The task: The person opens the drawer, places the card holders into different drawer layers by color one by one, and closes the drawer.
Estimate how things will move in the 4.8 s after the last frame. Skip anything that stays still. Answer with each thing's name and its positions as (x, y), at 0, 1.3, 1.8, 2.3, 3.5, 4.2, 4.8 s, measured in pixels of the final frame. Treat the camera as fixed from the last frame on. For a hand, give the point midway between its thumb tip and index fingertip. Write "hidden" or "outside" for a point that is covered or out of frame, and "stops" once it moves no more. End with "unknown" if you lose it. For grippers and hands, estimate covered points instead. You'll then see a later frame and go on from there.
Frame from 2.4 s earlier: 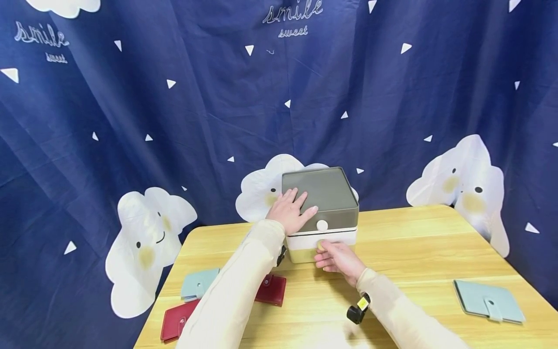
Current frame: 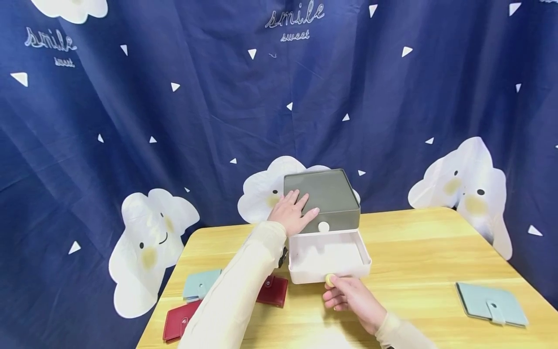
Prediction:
right hand: (326, 285) (326, 297) (326, 297) (335, 301) (397, 282) (417, 275) (459, 271)

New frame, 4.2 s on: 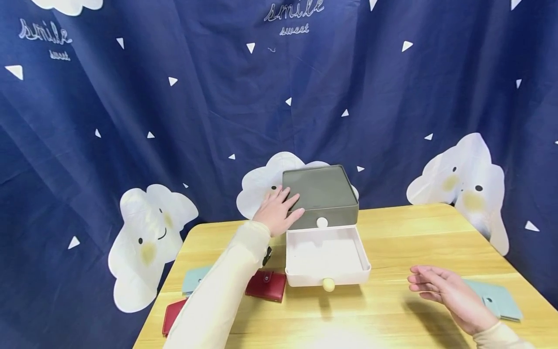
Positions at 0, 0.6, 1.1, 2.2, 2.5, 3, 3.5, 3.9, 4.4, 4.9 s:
light blue card holder: (491, 300) (491, 300) (491, 300) (480, 296) (472, 294) (451, 290) (440, 288) stops
right hand: (414, 271) (456, 266) unknown

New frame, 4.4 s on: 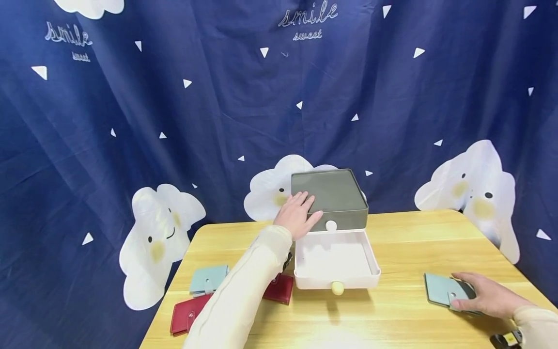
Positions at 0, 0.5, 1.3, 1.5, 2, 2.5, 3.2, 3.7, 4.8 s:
light blue card holder: (453, 294) (454, 294) (455, 299) (455, 300) (452, 297) (443, 278) (435, 251) (420, 247) (374, 252)

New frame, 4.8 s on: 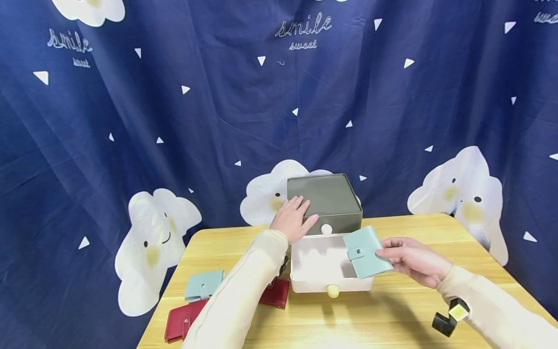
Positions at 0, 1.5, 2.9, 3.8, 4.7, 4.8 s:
light blue card holder: (368, 252) (326, 259) (308, 255) stops
right hand: (376, 254) (330, 258) (313, 253) (317, 257) stops

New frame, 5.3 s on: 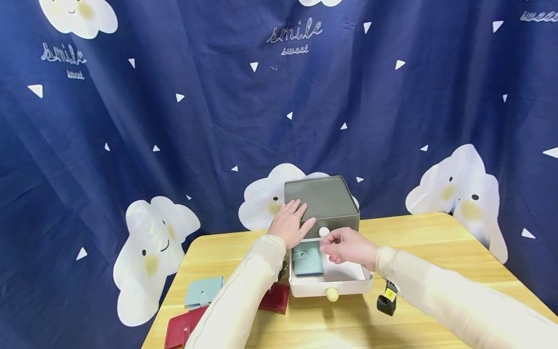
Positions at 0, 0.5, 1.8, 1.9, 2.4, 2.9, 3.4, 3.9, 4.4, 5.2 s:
right hand: (321, 250) (335, 216) (324, 208) stops

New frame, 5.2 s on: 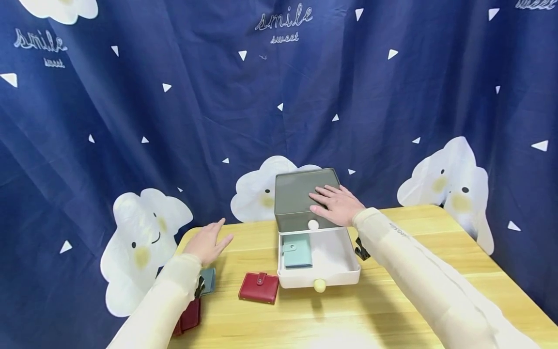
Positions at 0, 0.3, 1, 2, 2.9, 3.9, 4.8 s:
light blue card holder: (205, 281) (205, 281) (201, 282) (198, 278) (213, 269) stops
left hand: (227, 229) (213, 248) (199, 279) (203, 280) (220, 271) (217, 270) (214, 272)

